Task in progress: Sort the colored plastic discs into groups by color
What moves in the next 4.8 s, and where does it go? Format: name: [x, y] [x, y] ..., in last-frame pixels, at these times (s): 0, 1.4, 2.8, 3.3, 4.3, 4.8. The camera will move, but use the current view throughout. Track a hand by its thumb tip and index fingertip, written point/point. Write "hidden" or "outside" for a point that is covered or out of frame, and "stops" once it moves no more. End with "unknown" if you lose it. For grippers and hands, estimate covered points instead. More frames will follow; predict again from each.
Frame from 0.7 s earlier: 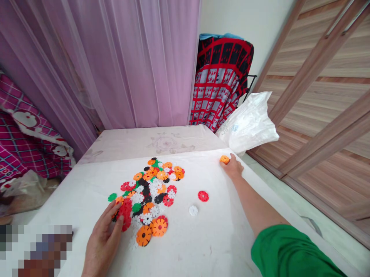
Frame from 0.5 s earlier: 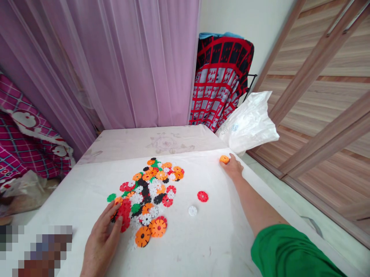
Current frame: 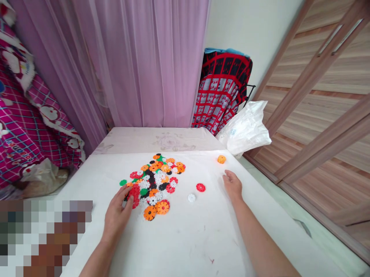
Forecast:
left hand: [131, 196]/[131, 189] [143, 212]/[138, 195] [123, 194]/[122, 186] [125, 193]/[123, 186] stops
right hand: [224, 176]/[224, 171] [204, 191]/[204, 182] [178, 191]/[176, 197] [179, 184]/[172, 180] [176, 183]/[177, 180] [174, 184]/[176, 180]

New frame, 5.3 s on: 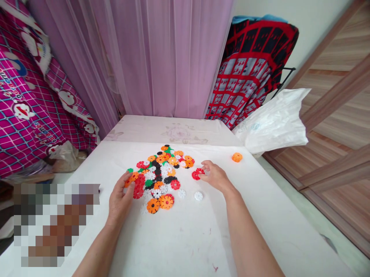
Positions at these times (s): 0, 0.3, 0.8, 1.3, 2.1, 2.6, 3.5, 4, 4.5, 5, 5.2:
red plastic disc: [175, 185] [175, 185] [175, 184] [188, 174] [196, 173] stops
white plastic disc: [182, 194] [182, 194] [182, 194] [182, 194] [182, 194] [182, 194] [189, 185] [199, 194] [196, 194] [192, 187] hidden
right hand: [201, 175]/[201, 165] [198, 177]/[196, 168] [181, 182]/[183, 179] [188, 178]/[188, 173] [198, 178]/[197, 175] [197, 178]/[194, 172] [189, 190]/[187, 185] [203, 197]/[199, 194] [198, 198]/[192, 192] [193, 191]/[190, 182] [183, 187]/[180, 182]

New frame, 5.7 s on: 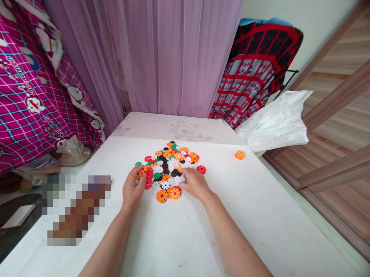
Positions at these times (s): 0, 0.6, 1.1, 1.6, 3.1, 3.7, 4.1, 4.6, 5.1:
white plastic disc: [180, 180] [198, 180] hidden hidden hidden [198, 181] stops
orange plastic disc: [175, 193] [175, 193] [175, 193] [175, 193] [212, 181] stops
red plastic disc: hidden hidden hidden hidden [176, 190] [202, 168] stops
orange plastic disc: hidden hidden hidden hidden [171, 191] [171, 191] [171, 191] [172, 191] [214, 176]
right hand: [183, 183]/[179, 173] [200, 183]/[196, 173] [193, 183]/[190, 178] [175, 198]/[171, 188] [179, 195]/[176, 190] [202, 171]/[202, 168] [203, 170]/[200, 170] [173, 196]/[171, 191] [213, 179]/[215, 174]

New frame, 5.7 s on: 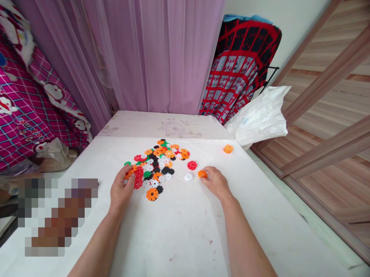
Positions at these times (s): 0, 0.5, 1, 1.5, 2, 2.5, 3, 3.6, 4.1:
orange plastic disc: [152, 195] [152, 195] [162, 187] [190, 169] [203, 173] stops
left hand: [133, 174]/[132, 167] [133, 174]/[133, 167] [134, 174]/[134, 167] [134, 175]/[134, 167] [133, 175]/[132, 167] [136, 175]/[135, 167] [166, 189]/[168, 177] [149, 178]/[140, 164] [163, 175]/[154, 161]
right hand: [205, 178]/[203, 173] [159, 196]/[156, 194] [163, 192]/[160, 184] [189, 175]/[192, 166] [203, 178]/[204, 169] [203, 177]/[203, 169] [204, 174]/[202, 171] [206, 172]/[205, 169] [206, 173]/[203, 170]

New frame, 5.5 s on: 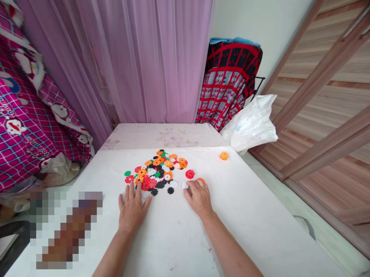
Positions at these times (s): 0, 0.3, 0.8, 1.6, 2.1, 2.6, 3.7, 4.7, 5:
white plastic disc: [173, 184] [173, 184] [173, 184] [185, 180] [185, 186] hidden hidden hidden hidden
white plastic disc: hidden hidden hidden [173, 184] [173, 184] [173, 184] [185, 180] hidden hidden
right hand: [187, 189]/[187, 186] [186, 189]/[187, 185] [187, 189]/[186, 185] [186, 182]/[185, 178] [188, 187]/[186, 186] [185, 189]/[183, 184] [183, 182]/[182, 180] [175, 182]/[172, 179] [169, 180]/[167, 177]

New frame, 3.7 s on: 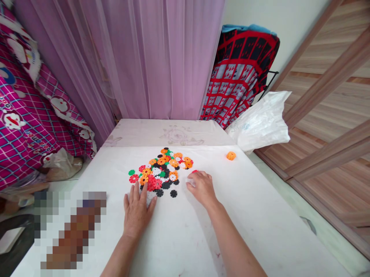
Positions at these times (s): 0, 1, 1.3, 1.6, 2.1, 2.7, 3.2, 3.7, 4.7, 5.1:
white plastic disc: [172, 177] [172, 177] [172, 177] [173, 177] [195, 184] [192, 187] stops
white plastic disc: hidden hidden hidden hidden [182, 165] [182, 165] [182, 165] [182, 165] [192, 171] [194, 184]
right hand: [189, 183]/[187, 180] [180, 182]/[177, 179] [173, 180]/[171, 177] [175, 180]/[172, 173] [197, 188]/[194, 184] [197, 192]/[189, 183] [197, 189]/[191, 188] [192, 171]/[188, 171] [191, 175]/[189, 171] [195, 188]/[193, 183]

